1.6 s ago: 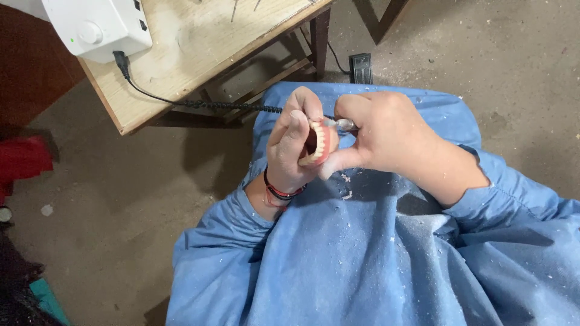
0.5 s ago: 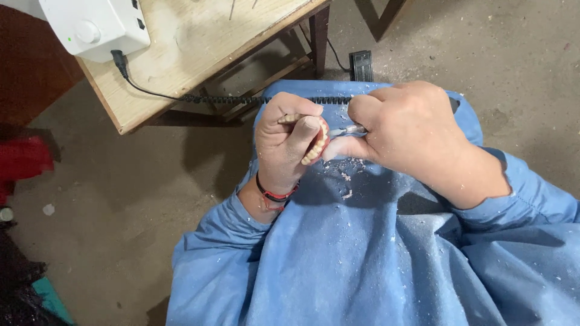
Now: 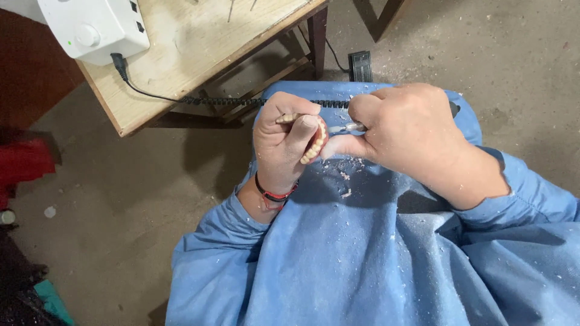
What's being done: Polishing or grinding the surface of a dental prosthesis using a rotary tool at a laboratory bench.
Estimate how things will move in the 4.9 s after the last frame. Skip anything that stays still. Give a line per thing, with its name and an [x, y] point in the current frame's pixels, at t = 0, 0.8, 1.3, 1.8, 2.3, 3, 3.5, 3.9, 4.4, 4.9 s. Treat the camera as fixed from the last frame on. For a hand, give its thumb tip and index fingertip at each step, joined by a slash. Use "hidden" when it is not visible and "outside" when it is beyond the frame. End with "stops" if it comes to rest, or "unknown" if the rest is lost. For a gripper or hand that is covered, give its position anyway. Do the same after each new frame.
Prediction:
pink denture with white teeth: [317, 138] [313, 130] [310, 127] [309, 125] [309, 122] stops
rotary handpiece with coiled cord: [355, 128] [347, 130] [345, 133] stops
left hand: [312, 118]/[315, 116] [305, 112]/[306, 113] [300, 107]/[303, 106] [298, 103]/[301, 104] [297, 102]/[299, 101] [295, 98]/[299, 99] [296, 102]/[301, 101] [299, 95]/[301, 94] [299, 96]/[301, 95] [293, 98]/[300, 101]
right hand: [324, 154]/[379, 126] [321, 147]/[374, 128] [319, 149]/[368, 131] [317, 145]/[365, 131] [317, 148]/[363, 134] [315, 149]/[361, 133] [316, 149]/[361, 135] [314, 147]/[358, 134] [313, 153]/[361, 133] [308, 151]/[361, 130]

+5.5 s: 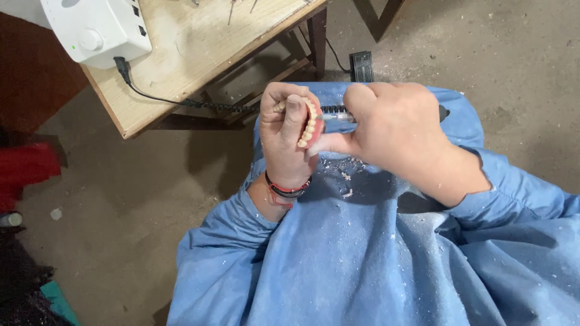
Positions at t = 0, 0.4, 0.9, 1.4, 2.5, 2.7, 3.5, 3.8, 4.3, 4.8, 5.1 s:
pink denture with white teeth: [313, 121] [316, 130] [311, 137] [317, 138] [330, 129] [331, 129] [330, 131] [331, 133] [336, 141] stops
rotary handpiece with coiled cord: [346, 117] [342, 138] [342, 134] [346, 121] [355, 122] [356, 121] [359, 125] [361, 138] [359, 123] [359, 120] [363, 132]
left hand: [294, 98]/[301, 101] [299, 105]/[313, 115] [295, 112]/[307, 117] [301, 115]/[313, 115] [322, 118]/[337, 108] [326, 120]/[337, 109] [327, 115]/[337, 106] [325, 117]/[336, 107] [330, 125]/[337, 102] [326, 124]/[332, 97] [333, 125]/[339, 101]
right hand: [310, 151]/[372, 120] [314, 161]/[362, 133] [312, 163]/[355, 128] [314, 168]/[358, 117] [328, 172]/[377, 116] [329, 170]/[380, 118] [329, 173]/[380, 119] [333, 175]/[378, 125] [340, 189]/[376, 116] [336, 183]/[378, 114] [334, 181]/[384, 121]

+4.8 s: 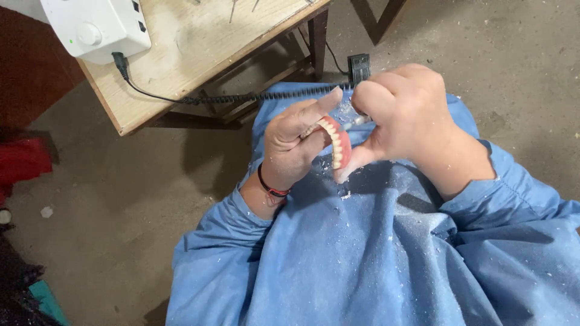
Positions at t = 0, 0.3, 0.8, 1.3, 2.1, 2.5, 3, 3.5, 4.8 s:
pink denture with white teeth: [338, 139] [339, 139] [341, 130] [337, 121] [339, 122] [341, 124] [338, 128] [340, 136] [344, 143]
rotary handpiece with coiled cord: [362, 120] [365, 132] [369, 120] [365, 135] [368, 131] [369, 120] [366, 141] [369, 147] [358, 116]
left hand: [328, 124]/[336, 96] [336, 125]/[343, 100] [335, 127]/[342, 114] [330, 117]/[338, 120] [338, 119]/[340, 117] [334, 120]/[339, 114] [329, 120]/[333, 114] [328, 132]/[338, 117] [341, 131]/[341, 115]
right hand: [338, 183]/[380, 115] [336, 181]/[387, 122] [345, 173]/[384, 113] [335, 162]/[387, 123] [339, 163]/[390, 119] [342, 160]/[393, 114] [346, 166]/[378, 126] [350, 179]/[377, 130] [344, 179]/[379, 111]

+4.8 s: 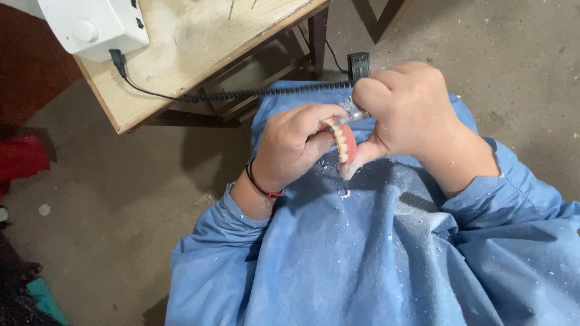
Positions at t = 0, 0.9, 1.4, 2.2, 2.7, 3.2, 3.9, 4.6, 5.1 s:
pink denture with white teeth: [344, 143] [333, 123] [334, 112] [332, 110] [336, 123] [339, 128] [341, 136] [341, 132] [340, 126]
rotary handpiece with coiled cord: [359, 116] [368, 117] [364, 121] [365, 105] [365, 118] [374, 114] [373, 124] [377, 116] [376, 103]
left hand: [342, 131]/[342, 114] [331, 121]/[332, 118] [331, 112]/[337, 118] [332, 110]/[338, 114] [332, 121]/[354, 120] [341, 126]/[345, 148] [345, 129]/[323, 159] [343, 129]/[323, 157] [341, 127]/[340, 159]
right hand: [344, 179]/[380, 110] [339, 164]/[379, 110] [339, 134]/[385, 110] [334, 130]/[387, 100] [340, 141]/[380, 105] [344, 149]/[382, 104] [357, 141]/[380, 108] [346, 148]/[388, 101] [344, 144]/[385, 98]

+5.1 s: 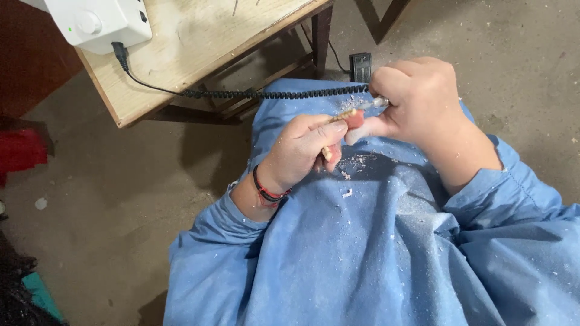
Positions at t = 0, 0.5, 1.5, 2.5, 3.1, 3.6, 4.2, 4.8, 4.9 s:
pink denture with white teeth: [343, 125] [341, 122] [352, 131] [343, 131] [331, 131] [331, 135] [332, 136] [336, 145] [337, 147]
rotary handpiece with coiled cord: [379, 102] [382, 96] [374, 125] [389, 110] [376, 109] [352, 124] [351, 132] [352, 135] [352, 138]
left hand: [344, 126]/[341, 157] [341, 129]/[354, 150] [353, 137]/[335, 180] [378, 166]/[356, 87] [369, 162]/[345, 96] [368, 161]/[345, 100] [367, 159]/[349, 99] [357, 161]/[355, 102] [356, 162]/[358, 104]
right hand: [346, 143]/[387, 98] [352, 131]/[387, 97] [361, 152]/[376, 112] [355, 112]/[361, 117] [354, 124]/[373, 98] [362, 121]/[370, 120] [373, 124]/[373, 125] [337, 140]/[371, 126] [340, 141]/[371, 127]

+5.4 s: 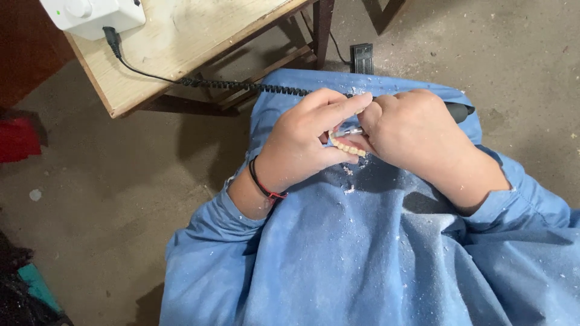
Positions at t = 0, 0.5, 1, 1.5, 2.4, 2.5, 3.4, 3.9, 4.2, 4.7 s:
pink denture with white teeth: [341, 142] [339, 142] [342, 144] [344, 144] [349, 155] [349, 155] [347, 152] [342, 146] [340, 149] [342, 154]
rotary handpiece with coiled cord: [356, 130] [359, 131] [361, 131] [365, 127] [365, 140] [364, 139] [363, 137] [373, 134] [371, 137] [381, 138]
left hand: [355, 158]/[366, 100] [354, 159]/[366, 101] [363, 164]/[372, 105] [369, 169]/[373, 104] [376, 176]/[381, 119] [376, 173]/[381, 117] [376, 161]/[386, 117] [374, 159]/[373, 104] [358, 160]/[370, 115] [365, 162]/[388, 114]
right hand: [342, 139]/[381, 124] [342, 140]/[381, 124] [344, 146]/[377, 121] [350, 147]/[367, 116] [350, 159]/[354, 135] [351, 155]/[353, 140] [364, 196]/[372, 130] [371, 179]/[386, 121] [365, 153]/[379, 125] [384, 185]/[385, 127]

